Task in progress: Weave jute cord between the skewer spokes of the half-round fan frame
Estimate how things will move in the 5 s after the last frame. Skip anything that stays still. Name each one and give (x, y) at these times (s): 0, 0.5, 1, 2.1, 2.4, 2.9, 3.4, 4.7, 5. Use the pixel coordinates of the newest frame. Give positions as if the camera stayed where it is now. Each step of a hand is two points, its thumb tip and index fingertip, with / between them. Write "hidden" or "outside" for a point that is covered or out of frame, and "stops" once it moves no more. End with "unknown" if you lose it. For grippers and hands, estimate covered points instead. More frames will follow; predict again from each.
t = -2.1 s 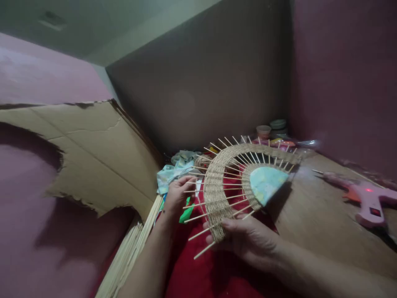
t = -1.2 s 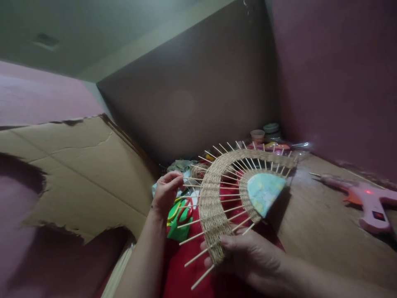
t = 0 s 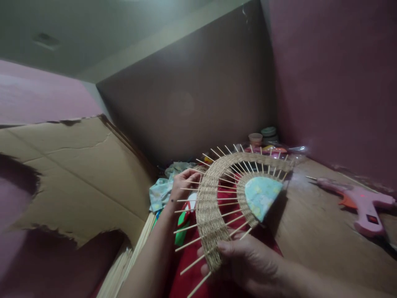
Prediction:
half-round woven fan frame with skewer spokes: (233, 196) (232, 195) (232, 194) (232, 194) (232, 194) (235, 195) (236, 189) (220, 176) (227, 239)
jute cord strand: (200, 172) (196, 170) (201, 161) (200, 168) (200, 170) (211, 164) (211, 162) (160, 163) (188, 194)
left hand: (202, 174)/(201, 176) (196, 166)/(195, 166) (198, 160)/(198, 159) (218, 173)/(220, 169) (200, 171)/(200, 168) (210, 166)/(209, 164) (213, 166)/(209, 162) (162, 169)/(159, 155) (178, 200)/(184, 188)
right hand: (219, 251)/(207, 241) (219, 254)/(206, 244) (220, 254)/(209, 245) (219, 253)/(202, 241) (218, 255)/(203, 240) (217, 252)/(203, 239) (214, 253)/(199, 234) (235, 229)/(228, 217) unknown

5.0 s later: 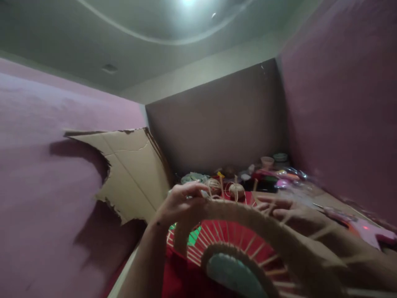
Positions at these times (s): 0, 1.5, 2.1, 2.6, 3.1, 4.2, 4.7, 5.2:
half-round woven fan frame with skewer spokes: (239, 232) (232, 266) (232, 267) (234, 261) (238, 264) (246, 263) (252, 267) (261, 270)
jute cord strand: (211, 195) (217, 223) (209, 204) (223, 213) (236, 222) (263, 233) (267, 226) (271, 219)
left hand: (204, 197)/(208, 189) (199, 225)/(199, 207) (209, 219)/(212, 237) (209, 218)/(216, 230) (223, 226)/(229, 226) (225, 222)/(228, 239) (236, 238)/(236, 216) (251, 235)/(256, 242)

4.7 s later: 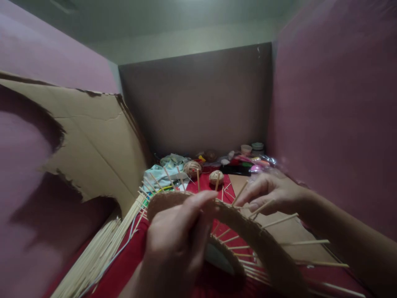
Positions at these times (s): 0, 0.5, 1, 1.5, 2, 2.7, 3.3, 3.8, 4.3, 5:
half-round woven fan frame with skewer spokes: (223, 232) (230, 235) (228, 229) (230, 229) (237, 232) (234, 230) (211, 191) (209, 188) (211, 194) (222, 207)
jute cord strand: (240, 200) (244, 195) (262, 203) (252, 217) (249, 217) (261, 222) (251, 169) (251, 167) (247, 187) (256, 201)
left hand: (211, 209)/(214, 189) (226, 206)/(229, 213) (224, 199)/(226, 206) (228, 204)/(230, 210) (234, 212)/(234, 199) (250, 217)/(258, 184) (228, 169)/(224, 147) (227, 165)/(223, 145) (231, 175)/(231, 156) (249, 199)/(272, 181)

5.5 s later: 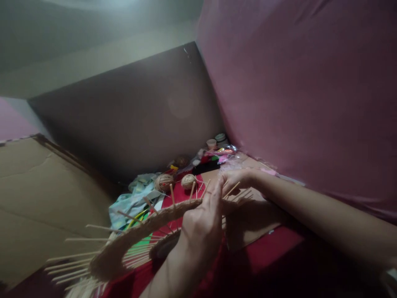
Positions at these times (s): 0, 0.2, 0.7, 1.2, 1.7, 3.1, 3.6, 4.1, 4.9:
half-round woven fan frame with skewer spokes: (167, 228) (163, 226) (168, 213) (166, 205) (164, 207) (156, 192) (156, 192) (156, 193) (153, 191)
jute cord strand: (218, 194) (218, 193) (218, 185) (208, 176) (210, 174) (205, 179) (205, 177) (206, 179) (206, 183)
left hand: (215, 208)/(224, 185) (219, 201)/(221, 187) (212, 191)/(215, 191) (196, 176)/(195, 177) (207, 197)/(210, 200) (193, 191)/(191, 183) (190, 192)/(186, 189) (192, 194)/(188, 186) (190, 192)/(186, 185)

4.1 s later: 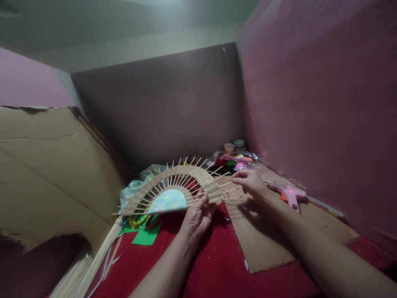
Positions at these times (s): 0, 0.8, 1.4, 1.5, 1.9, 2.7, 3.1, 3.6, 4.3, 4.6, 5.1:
jute cord strand: (226, 183) (227, 187) (227, 200) (226, 200) (225, 198) (231, 190) (230, 188) (221, 205) (227, 205) (229, 205) (227, 199)
left hand: (209, 195)/(205, 186) (208, 193)/(205, 184) (207, 193)/(205, 183) (207, 193)/(205, 182) (208, 194)/(210, 188) (207, 192)/(209, 181) (206, 191)/(206, 180) (204, 188)/(207, 180) (212, 195)/(220, 196) (211, 194)/(218, 193) (211, 198)/(211, 196)
right hand: (230, 179)/(232, 181) (236, 183)/(239, 186) (225, 196)/(231, 196) (223, 196)/(230, 198) (222, 201)/(226, 203) (237, 192)/(241, 196) (239, 194)/(239, 191) (224, 215)/(230, 218) unknown

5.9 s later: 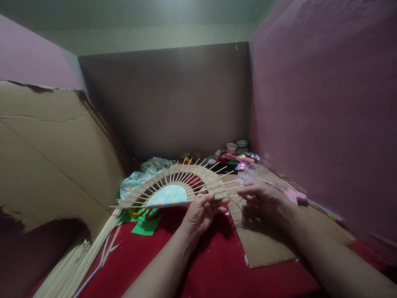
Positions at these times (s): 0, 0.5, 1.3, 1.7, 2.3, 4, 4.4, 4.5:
jute cord strand: (234, 191) (233, 189) (234, 194) (232, 191) hidden (229, 180) stops
left hand: (217, 196)/(212, 196) (217, 196)/(213, 195) (218, 198)/(219, 194) (219, 198)/(222, 188) (219, 197)/(221, 194) (219, 199)/(223, 186) stops
right hand: (237, 192)/(247, 191) (238, 187)/(248, 193) (229, 192)/(232, 192) (226, 190)/(223, 192) unknown

